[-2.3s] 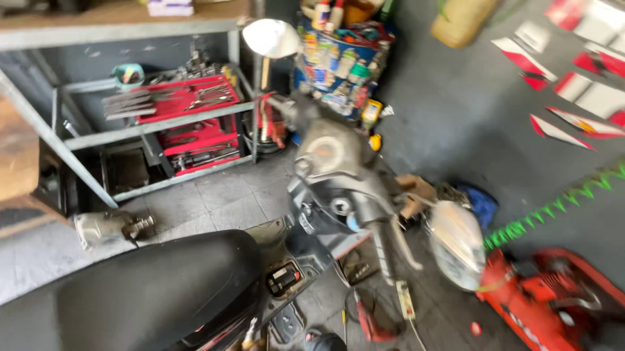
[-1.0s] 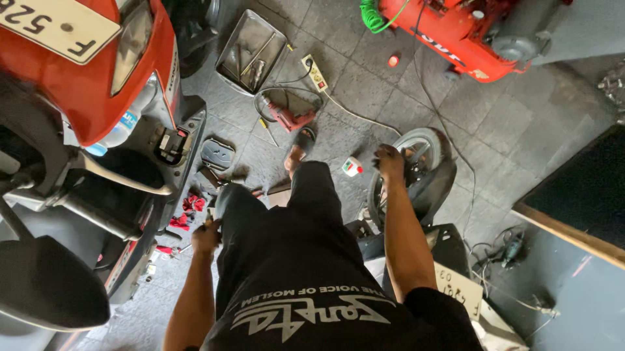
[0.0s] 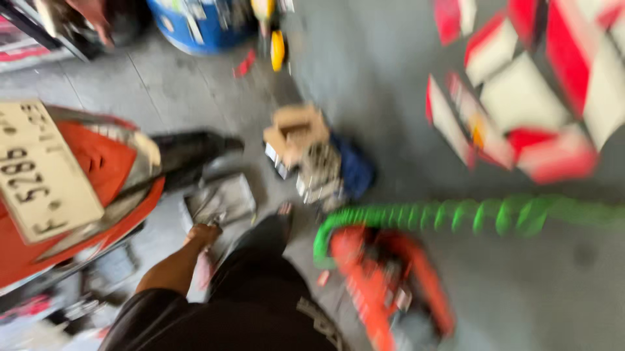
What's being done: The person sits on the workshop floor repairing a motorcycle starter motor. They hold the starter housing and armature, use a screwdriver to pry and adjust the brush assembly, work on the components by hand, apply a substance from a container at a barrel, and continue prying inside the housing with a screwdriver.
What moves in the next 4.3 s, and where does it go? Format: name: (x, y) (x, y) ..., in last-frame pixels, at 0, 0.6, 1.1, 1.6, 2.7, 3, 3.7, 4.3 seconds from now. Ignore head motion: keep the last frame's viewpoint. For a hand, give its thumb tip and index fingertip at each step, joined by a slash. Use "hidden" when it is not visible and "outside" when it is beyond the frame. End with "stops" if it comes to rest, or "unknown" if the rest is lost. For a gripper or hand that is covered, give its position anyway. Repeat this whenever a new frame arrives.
starter motor armature with yellow band: hidden (219, 187) (217, 68) outside outside outside outside outside
left hand: (228, 226)/(216, 241) (229, 178)/(235, 194) (223, 62)/(229, 74) outside/(160, 3) outside outside outside outside
right hand: (344, 303)/(340, 306) (354, 152)/(352, 156) (276, 36)/(276, 41) outside outside outside outside outside

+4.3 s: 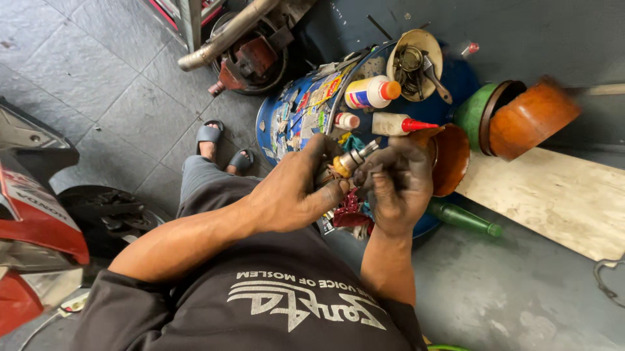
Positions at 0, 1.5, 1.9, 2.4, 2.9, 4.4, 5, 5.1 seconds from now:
starter motor armature with yellow band: (340, 167) (353, 212) (356, 210) (360, 224) (359, 225) (375, 230) stops
small dark strip of sandpaper: (368, 174) (369, 210) (375, 207) (386, 225) (385, 224) (390, 232) (397, 229) (395, 223)
left hand: (340, 187)/(335, 157) (352, 237)/(339, 203) (356, 233)/(336, 201) (357, 248)/(341, 231) (358, 250)/(337, 222) (374, 253)/(360, 231) (371, 253)/(363, 221) (366, 249)/(360, 218)
right hand: (378, 174)/(395, 143) (375, 206)/(374, 197) (370, 219)/(376, 197) (379, 238)/(381, 204) (379, 237)/(377, 209) (388, 244)/(386, 217) (396, 237)/(394, 215) (397, 231)/(393, 215)

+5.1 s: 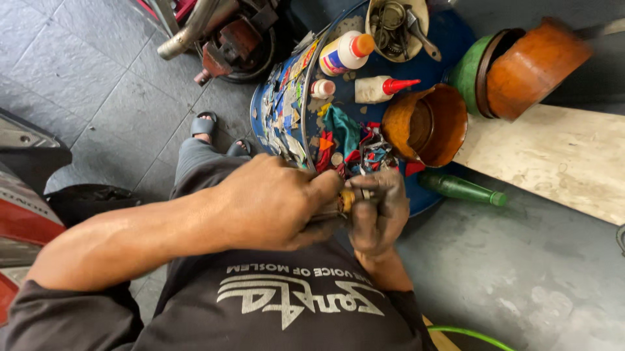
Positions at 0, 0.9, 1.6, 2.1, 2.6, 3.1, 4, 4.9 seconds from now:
starter motor armature with yellow band: (338, 203) (333, 182) (337, 179) (347, 186) (356, 181) (353, 189) (347, 189) (333, 177)
small dark strip of sandpaper: (363, 196) (359, 204) (358, 200) (376, 189) hidden hidden hidden (372, 189)
left hand: (327, 227)/(317, 192) (336, 210)/(330, 176) (344, 208)/(332, 165) (341, 208)/(336, 162) (340, 194)/(343, 158) (333, 192)/(337, 166) (337, 202)/(328, 177) (326, 157)/(332, 191)
right hand: (364, 204)/(363, 187) (377, 200)/(397, 164) (363, 190)/(380, 180) (369, 187)/(373, 154) (375, 173)/(369, 168) (368, 177)/(360, 173) (361, 192)/(351, 169) (408, 203)/(390, 147)

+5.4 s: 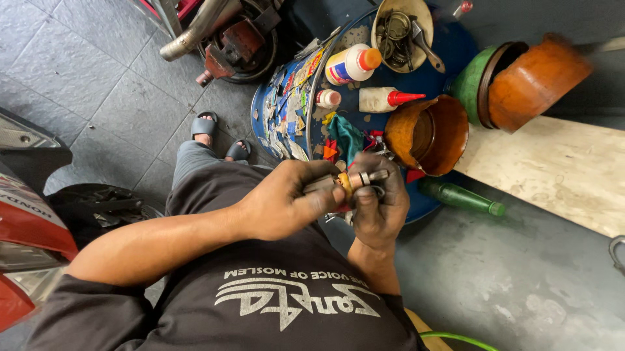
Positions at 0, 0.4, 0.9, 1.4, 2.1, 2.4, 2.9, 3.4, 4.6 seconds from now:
starter motor armature with yellow band: (337, 184) (339, 195) (334, 198) (333, 205) (335, 210) (330, 201) (337, 205) (332, 209) (321, 188)
small dark strip of sandpaper: (372, 192) (363, 192) (364, 211) (366, 211) (367, 216) (359, 209) hidden hidden (356, 206)
left hand: (338, 198)/(340, 192) (339, 219)/(330, 182) (339, 214)/(339, 189) (330, 232)/(332, 189) (330, 232)/(329, 195) (324, 226)/(321, 187) (321, 213)/(327, 190) (322, 230)/(326, 189) (307, 189)/(321, 186)
right hand: (366, 195)/(366, 157) (362, 193)/(356, 177) (358, 216)/(364, 189) (358, 218)/(359, 191) (356, 218)/(361, 196) (347, 208)/(350, 190) (354, 200)/(354, 190) (350, 208)/(354, 197) (385, 207)/(369, 174)

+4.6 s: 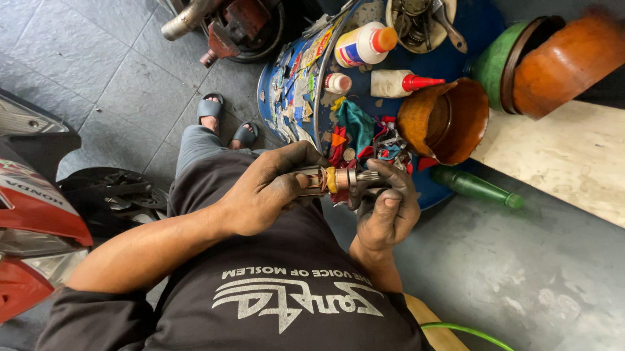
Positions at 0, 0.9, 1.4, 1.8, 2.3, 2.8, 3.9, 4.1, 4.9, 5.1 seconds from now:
starter motor armature with yellow band: (323, 180) (332, 172) (330, 171) (329, 167) (371, 305) (318, 159) (228, 185) (206, 213) (136, 267) (91, 290)
small dark strip of sandpaper: (361, 199) (372, 192) (363, 193) (351, 203) (352, 208) (353, 212) (267, 203) (244, 225) (177, 239) (124, 252)
left hand: (308, 182)/(323, 178) (324, 190)/(333, 148) (320, 189)/(329, 147) (336, 197)/(332, 146) (366, 314)/(381, 279) (293, 121)/(323, 151) (214, 186)/(218, 167) (196, 207)/(198, 197) (129, 277)/(134, 257) (82, 301)/(89, 279)
right hand: (391, 201)/(375, 164) (356, 199)/(365, 171) (364, 190)/(353, 170) (355, 183)/(357, 165) (364, 274)/(370, 239) (336, 212)/(342, 202) (248, 209)/(256, 184) (219, 233)/(227, 210) (163, 238)/(164, 229) (97, 254)/(104, 246)

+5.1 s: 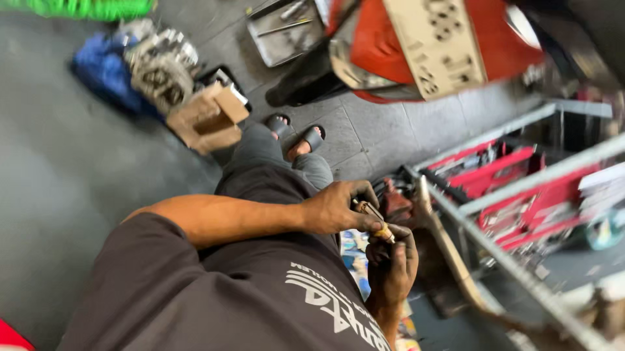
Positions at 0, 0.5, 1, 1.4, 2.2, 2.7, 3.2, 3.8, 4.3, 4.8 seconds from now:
starter motor armature with yellow band: (373, 220) (305, 154) outside outside outside outside outside outside outside hidden
small dark strip of sandpaper: (382, 248) (339, 165) outside outside outside outside outside outside outside outside
left hand: (377, 227)/(373, 209) (312, 157)/(301, 148) outside outside outside outside outside outside outside unknown
right hand: (393, 238)/(386, 225) (342, 145)/(332, 147) outside outside outside outside outside outside outside outside

